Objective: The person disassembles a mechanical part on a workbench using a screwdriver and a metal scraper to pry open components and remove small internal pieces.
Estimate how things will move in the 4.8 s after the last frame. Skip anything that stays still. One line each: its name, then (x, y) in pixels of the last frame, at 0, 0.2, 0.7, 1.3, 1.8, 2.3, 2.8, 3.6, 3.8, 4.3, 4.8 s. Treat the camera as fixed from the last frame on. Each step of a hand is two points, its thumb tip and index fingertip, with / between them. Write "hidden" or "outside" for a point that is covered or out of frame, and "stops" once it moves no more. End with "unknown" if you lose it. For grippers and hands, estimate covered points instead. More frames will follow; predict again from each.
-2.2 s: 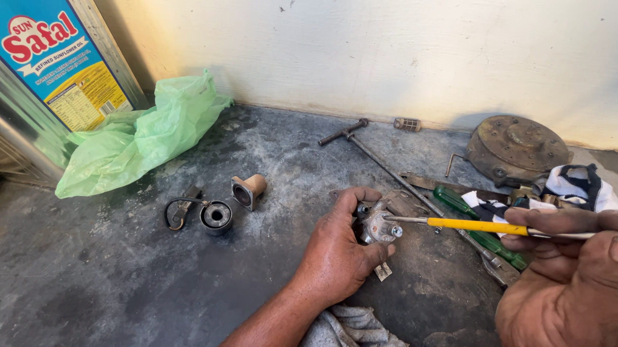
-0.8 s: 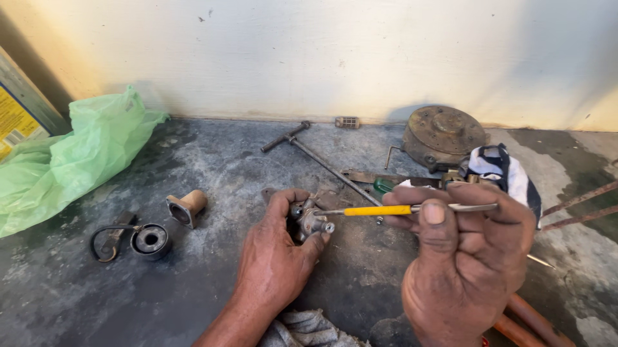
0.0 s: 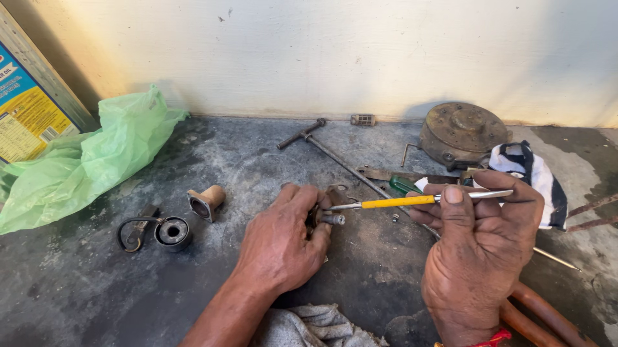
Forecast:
yellow-sleeved screwdriver shaft: (398, 201) (400, 201) (401, 205) (405, 213) (402, 214) (400, 213) (401, 214) (404, 214) (405, 218) (402, 211) (402, 220)
translucent green screwdriver handle: hidden hidden hidden (444, 224) (559, 197) (589, 215) (588, 222) (549, 226) (496, 229) (480, 213) hidden
left hand: (324, 229)/(321, 210) (325, 216)/(323, 206) (327, 210)/(328, 206) (332, 208)/(330, 206) (328, 206)/(327, 204) stops
right hand: (457, 184)/(484, 173) (459, 186)/(484, 178) (464, 196)/(480, 193) (461, 238)/(466, 235) (549, 202)/(564, 185) (573, 220)/outside (575, 219)/outside (527, 234)/(528, 225) (508, 231)/(511, 238) (456, 209)/(475, 227) (442, 228)/(451, 249)

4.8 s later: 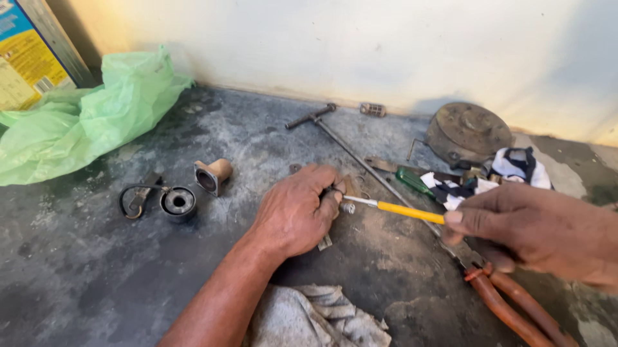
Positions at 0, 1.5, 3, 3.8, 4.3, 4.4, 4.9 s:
small silver metal valve body: (336, 202) (335, 198) (339, 200) (341, 198) (340, 197) (340, 198) (351, 201)
yellow-sleeved screwdriver shaft: (410, 212) (415, 206) (416, 232) (420, 219) (422, 215) (419, 210) (425, 190)
translucent green screwdriver handle: hidden hidden (465, 258) (472, 236) (476, 222) (482, 214) (521, 173)
left hand: (340, 194)/(337, 187) (339, 219)/(338, 188) (357, 222)/(341, 193) (353, 216)/(340, 185) (352, 215)/(339, 186) (353, 209)/(339, 182) (377, 213)/(347, 192)
right hand: (451, 224)/(455, 245) (465, 223)/(453, 206) (456, 267)/(438, 229) (461, 237)/(465, 243) (450, 239)/(443, 216) (456, 225)/(455, 203) (551, 168)/(534, 179)

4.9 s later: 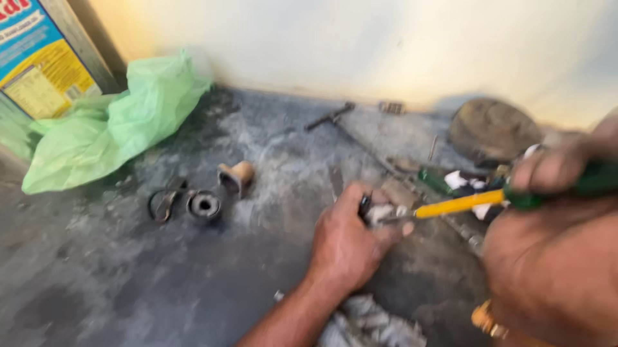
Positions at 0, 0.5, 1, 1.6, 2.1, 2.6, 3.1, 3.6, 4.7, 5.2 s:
small silver metal valve body: (382, 215) (389, 230) (383, 229) (378, 225) (379, 231) (380, 224) stops
yellow-sleeved screwdriver shaft: (460, 203) (462, 230) (445, 230) (431, 230) (448, 238) (436, 220) (421, 186) (450, 215) (451, 209) (444, 209)
translucent green screwdriver handle: (565, 186) hidden hidden hidden (500, 238) (490, 218) (502, 117) (574, 177) (556, 178) (540, 179)
left hand: (410, 228)/(378, 207) (414, 239)/(385, 216) (407, 242)/(383, 220) (400, 235)/(378, 215) (408, 242)/(380, 220) (410, 243)/(383, 211) (394, 251)/(382, 202) (400, 244)/(375, 207) stops
right hand: (599, 181)/(579, 193) (570, 208)/(572, 218) (468, 243)/(533, 241) (513, 210)/(541, 254) (543, 216)/(539, 260) (575, 167)/(545, 210) (558, 104)/(515, 134) (568, 214)/(542, 201) (539, 189)/(527, 177) (542, 175)/(538, 175)

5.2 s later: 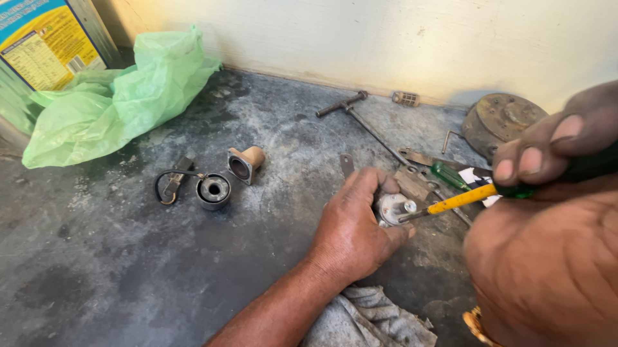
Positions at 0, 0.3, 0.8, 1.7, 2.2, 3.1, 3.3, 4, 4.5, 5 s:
small silver metal valve body: (393, 209) (389, 206) (384, 204) (389, 212) (378, 206) (385, 207) (385, 208) (387, 206) (390, 210) (390, 213)
yellow-sleeved screwdriver shaft: (463, 199) (482, 205) (461, 206) (448, 216) (443, 202) (474, 192) (468, 190) (454, 189) (458, 186) (457, 196)
translucent green screwdriver handle: (575, 173) (565, 203) hidden hidden (568, 171) outside outside (586, 151) (564, 150) hidden
left hand: (410, 235)/(390, 194) (408, 228)/(385, 188) (404, 226)/(379, 189) (397, 237)/(382, 192) (391, 232)/(373, 191) (410, 232)/(383, 193) (412, 231)/(383, 194) (412, 230)/(384, 193) (411, 233)/(387, 193) (399, 242)/(390, 198)
right hand: (577, 169)/(573, 169) (593, 182)/(586, 193) (608, 176)/(591, 209) (512, 189)/(543, 237) (617, 148)/(571, 187) outside outside outside/(594, 96) (598, 121)/(548, 135) (574, 125)/(553, 180)

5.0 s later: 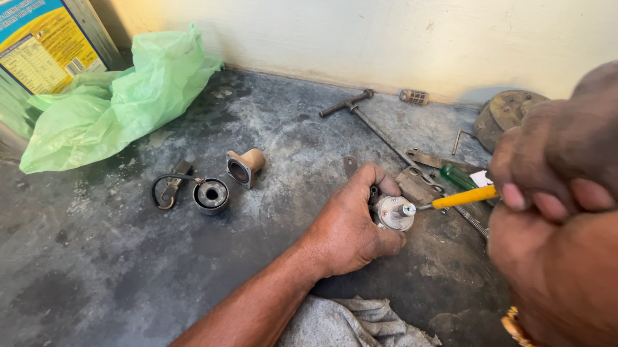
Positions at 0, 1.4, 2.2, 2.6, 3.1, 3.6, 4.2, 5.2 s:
small silver metal valve body: (393, 213) (391, 205) (404, 207) (408, 210) (412, 214) stops
yellow-sleeved screwdriver shaft: (464, 197) (465, 155) (465, 154) (482, 152) (483, 155) (487, 149) (513, 153) (545, 160)
translucent green screwdriver handle: hidden (575, 52) (545, 60) (590, 43) (583, 48) (584, 38) outside outside
left hand: (403, 243)/(394, 197) (406, 232)/(390, 190) (414, 236)/(402, 191) (415, 237)/(406, 194) (423, 244)/(410, 196) (424, 242)/(411, 198) (423, 244)/(412, 199) (421, 247)/(414, 199)
right hand: (603, 116)/(575, 179) (444, 150)/(473, 108) (443, 177)/(448, 165) (453, 182)/(472, 156) (451, 179)/(473, 148) (467, 173)/(484, 149) (481, 170)/(504, 129) (522, 167)/(539, 131)

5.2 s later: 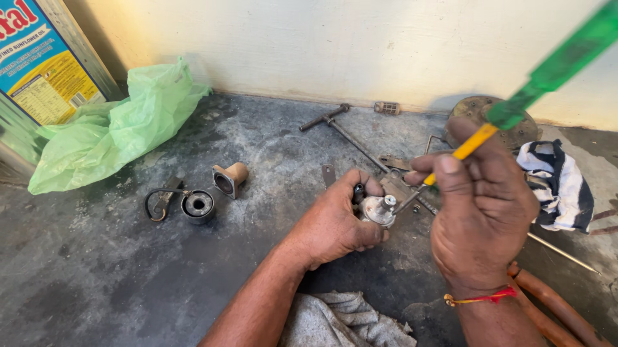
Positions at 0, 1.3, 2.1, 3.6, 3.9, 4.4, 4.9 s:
small silver metal valve body: (377, 210) (373, 197) stops
yellow-sleeved screwdriver shaft: (464, 151) (435, 172) (429, 168) stops
translucent green screwdriver handle: (562, 62) (524, 101) (532, 127) (518, 119) (513, 120) (516, 127) (516, 125)
left hand: (383, 237)/(377, 195) (376, 228)/(371, 176) (382, 222)/(369, 182) stops
right hand: (447, 158)/(457, 129) (423, 171)/(435, 150) (414, 168)/(429, 144) (408, 163)/(425, 153) stops

